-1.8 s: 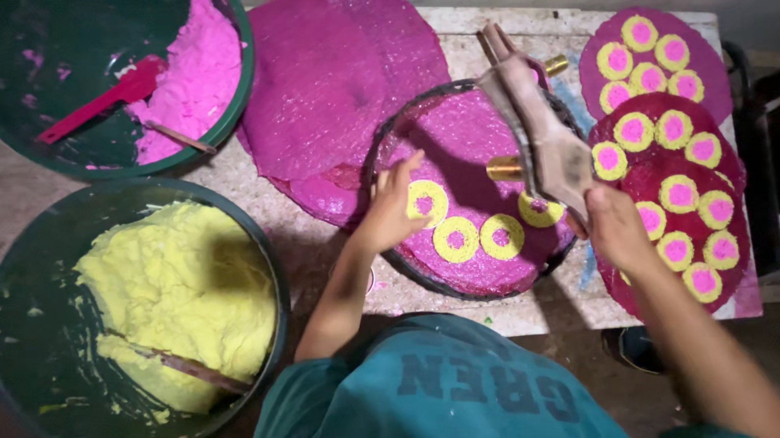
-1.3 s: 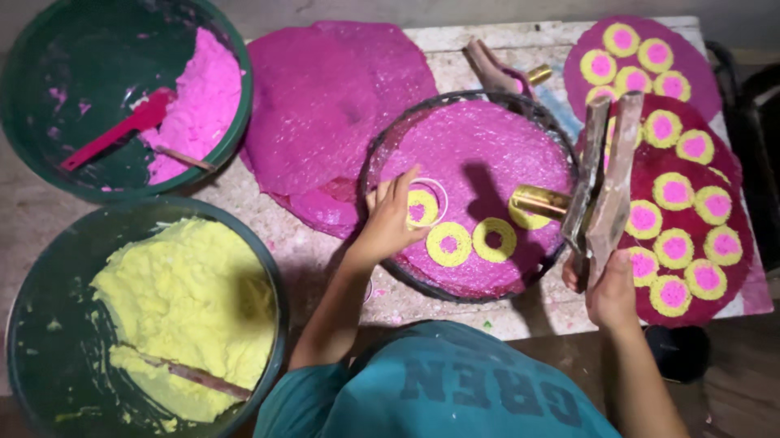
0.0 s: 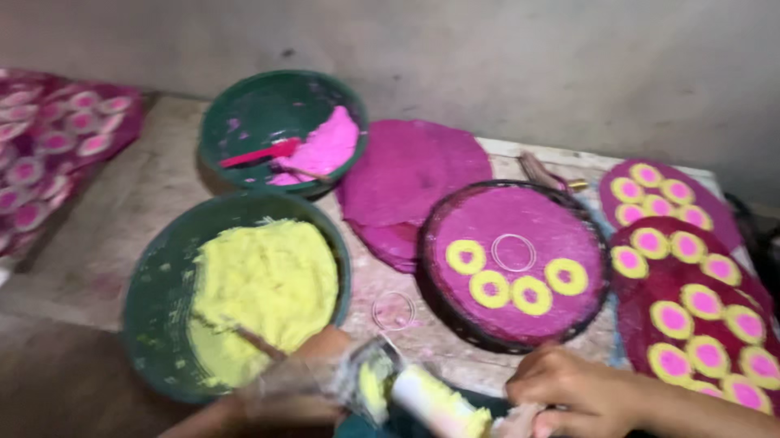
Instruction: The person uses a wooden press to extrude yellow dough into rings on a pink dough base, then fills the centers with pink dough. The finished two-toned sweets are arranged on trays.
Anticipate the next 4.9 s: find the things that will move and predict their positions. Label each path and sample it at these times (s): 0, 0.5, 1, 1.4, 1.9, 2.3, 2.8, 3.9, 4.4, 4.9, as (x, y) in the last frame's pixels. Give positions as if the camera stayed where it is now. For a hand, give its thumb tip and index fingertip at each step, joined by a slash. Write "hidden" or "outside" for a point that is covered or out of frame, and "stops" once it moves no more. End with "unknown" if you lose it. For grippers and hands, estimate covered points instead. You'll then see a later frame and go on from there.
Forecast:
wooden dough press with brass nozzle: (408, 392) (176, 262) (106, 273) (112, 275) (162, 267) (224, 278) (218, 275) (162, 243) (178, 229) (140, 204)
flat wooden dough stick: (250, 337) (250, 337) (228, 297) (225, 330) (260, 294) (292, 273) (302, 283) (200, 238) (245, 256) (253, 268)
left hand: (355, 379)/(370, 352) (177, 310)/(191, 300) (123, 288)/(109, 270) (131, 290)/(121, 277) (172, 291)/(148, 248) (248, 307)/(244, 264) (237, 299)/(228, 250) (184, 254)/(153, 222) (199, 260)/(185, 222) (159, 235)/(164, 227)
right hand: (539, 427)/(541, 404) (248, 208)/(234, 171) (233, 297)/(234, 295) (214, 335)/(225, 332) (264, 295)/(254, 294) (249, 288)/(250, 274) (254, 297)/(259, 287) (222, 281)/(194, 244) (241, 284)/(241, 262) (258, 295)/(257, 273)

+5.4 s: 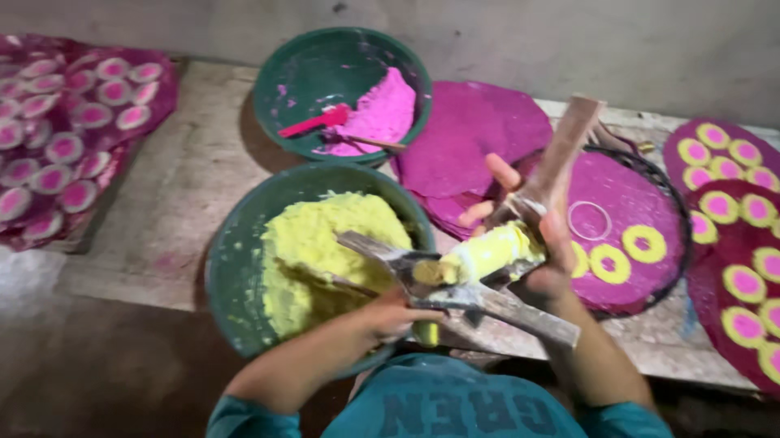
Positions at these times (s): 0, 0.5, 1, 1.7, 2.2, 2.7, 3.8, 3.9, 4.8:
wooden dough press with brass nozzle: (481, 268) (663, 323) (754, 238) (691, 247) (661, 213) (662, 210) outside outside outside
thin white guide ring: (589, 220) (589, 220) (610, 232) (617, 234) (617, 234) (617, 234) (628, 217) (632, 218) (578, 215)
round black tray lined with pink mats: (597, 231) (597, 231) (597, 231) (597, 231) (597, 231) (597, 231) (597, 231) (597, 231) (621, 222)
left hand: (448, 316)/(459, 283) (636, 338)/(630, 306) (640, 243)/(649, 211) (627, 170)/(669, 153) (577, 150)/(590, 154) (579, 154)/(598, 156) (624, 251)/(614, 193) (627, 253)/(619, 195) (560, 247)/(562, 225)
right hand: (555, 230)/(552, 149) (719, 350)/(767, 320) outside/(733, 272) (743, 279)/(681, 310) (709, 224)/(687, 270) (704, 227)/(703, 266) outside outside outside/(732, 296)

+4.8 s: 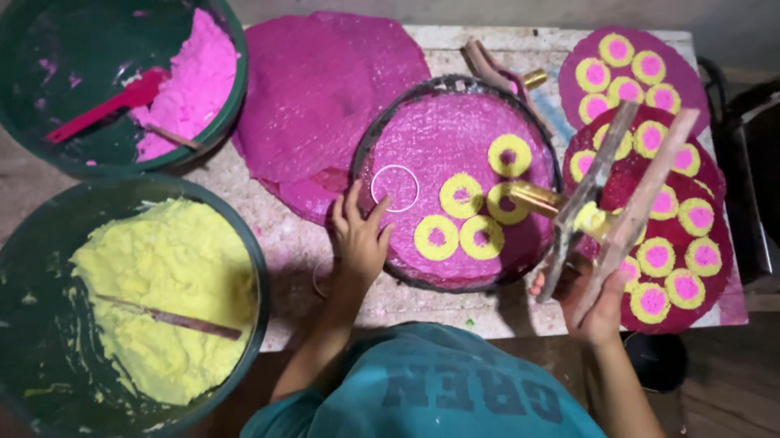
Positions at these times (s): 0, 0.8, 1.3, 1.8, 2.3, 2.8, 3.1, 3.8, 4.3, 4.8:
wooden dough press with brass nozzle: (600, 221) (426, 224) (389, 193) (388, 180) (435, 183) (511, 173) (523, 166) (394, 139) (402, 133) (411, 145)
thin white guide ring: (395, 189) (395, 189) (395, 189) (395, 189) (395, 189) (386, 203) (389, 155) (380, 162) stops
left hand: (389, 228)/(387, 205) (316, 145)/(376, 123) (281, 143)/(308, 156) (282, 123)/(307, 141) (339, 143)/(367, 134) (396, 230)/(381, 167) (399, 182)/(384, 123) (309, 80)/(325, 100) (328, 87)/(339, 105) (340, 99)/(347, 116)
right hand: (631, 276)/(552, 258) (477, 230)/(461, 269) (421, 200)/(441, 224) (416, 192)/(433, 204) (475, 194)/(485, 205) (555, 203)/(510, 227) (564, 199)/(514, 217) (426, 143)/(442, 172) (431, 137)/(451, 156) (443, 148)/(463, 175)

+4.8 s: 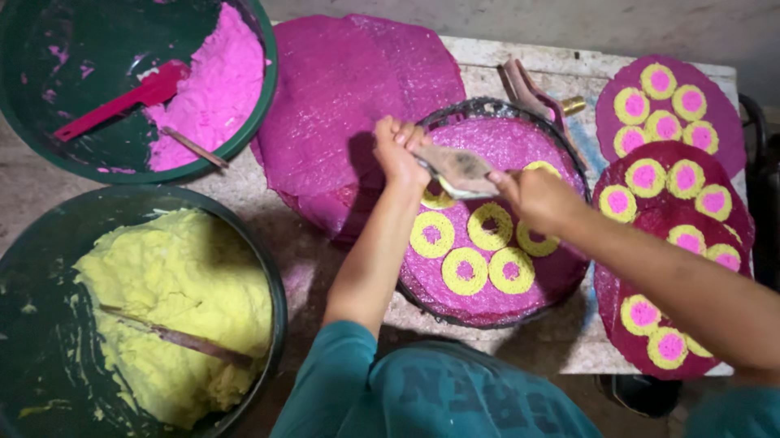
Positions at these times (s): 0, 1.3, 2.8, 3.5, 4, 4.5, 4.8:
wooden dough press with brass nozzle: (458, 169) (680, 242) (105, 415) outside outside outside (75, 331)
thin white guide ring: (439, 189) (495, 150) hidden (447, 154) stops
flat wooden dough stick: (180, 337) (180, 337) (180, 337) (99, 305) (148, 359) (128, 313) (153, 307)
left hand: (387, 115)/(393, 133) (488, 174)/(485, 164) outside/(90, 418) outside outside (45, 373)/outside (114, 338)/(83, 286)
right hand: (494, 176)/(510, 204) (680, 297)/(633, 273) (121, 336)/(72, 344) (87, 318)/(93, 308) (140, 380)/(129, 376) (104, 357)/(95, 346) (131, 355)/(136, 329)

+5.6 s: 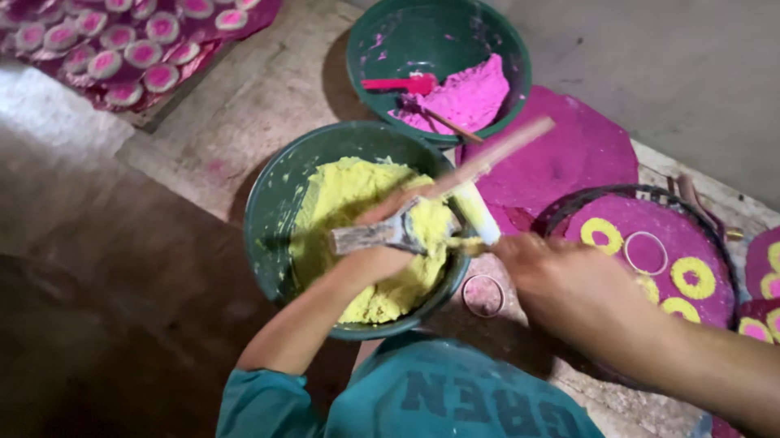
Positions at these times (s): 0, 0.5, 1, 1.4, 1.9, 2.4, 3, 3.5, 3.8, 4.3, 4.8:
wooden dough press with brass nozzle: (414, 221) (411, 223) (359, 171) (360, 174) (506, 224) (642, 384) (727, 369) outside outside outside (736, 332)
thin white guide ring: (646, 253) (646, 253) (646, 253) (646, 253) (646, 253) (646, 253) (646, 253) (646, 253) (646, 253) (632, 285) (645, 283)
flat wooden dough stick: (475, 245) (466, 246) (402, 236) (405, 215) (422, 227) (438, 238) stops
round black tray lined with pink mats: (636, 280) (636, 280) (636, 280) (636, 280) (636, 280) (636, 280) (636, 280) (666, 300) (678, 305) (679, 295) (679, 295)
left hand: (429, 224)/(429, 187) (417, 200)/(426, 187) (377, 171)/(352, 135) (374, 198)/(328, 141) (465, 269)/(476, 273) (603, 370)/(599, 336) (691, 307)/(704, 286) (574, 248)/(577, 237) (580, 274)/(564, 241) (638, 312)/(652, 302) (685, 207)/(748, 220)
right hand: (532, 286)/(505, 253) (506, 277)/(491, 251) (445, 270)/(435, 243) (436, 248)/(431, 228) (552, 211)/(508, 184) (715, 437)/(758, 391) outside/(723, 397) outside outside/(773, 388) outside/(765, 392) (773, 368)/(708, 387)

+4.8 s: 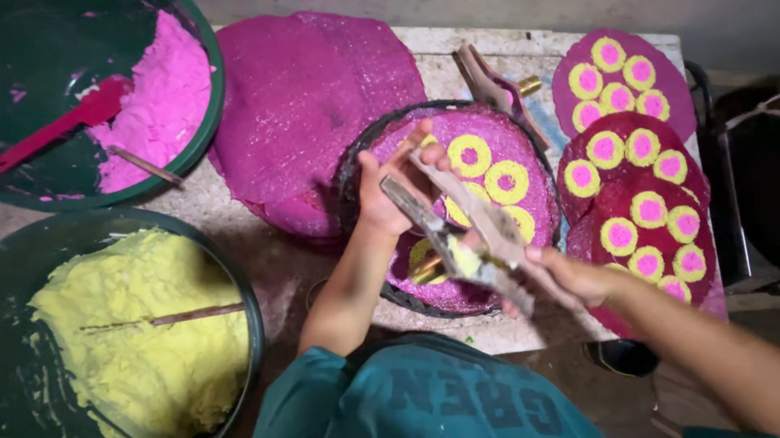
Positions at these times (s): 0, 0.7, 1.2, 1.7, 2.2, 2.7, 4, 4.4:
wooden dough press with brass nozzle: (475, 243) (437, 197) (418, 189) (505, 170) (568, 203) (568, 208) (547, 212) (431, 210)
thin white guide ring: (419, 207) (410, 216) (410, 216) (410, 216) (413, 209) (410, 212) (362, 187) hidden
left hand: (361, 152)/(422, 135) (347, 142)/(362, 146) (329, 124)/(340, 133) (402, 143)/(415, 131) (427, 232)/(405, 177) (422, 232)/(423, 193) (386, 195)/(348, 146) (357, 134)/(384, 115)
right hand: (525, 246)/(495, 282) (475, 207)/(497, 246) (453, 208)/(451, 224) (543, 200)/(544, 227) (601, 255)/(547, 234) (600, 260)/(549, 237) (575, 257)/(527, 246) (477, 211)/(459, 248)

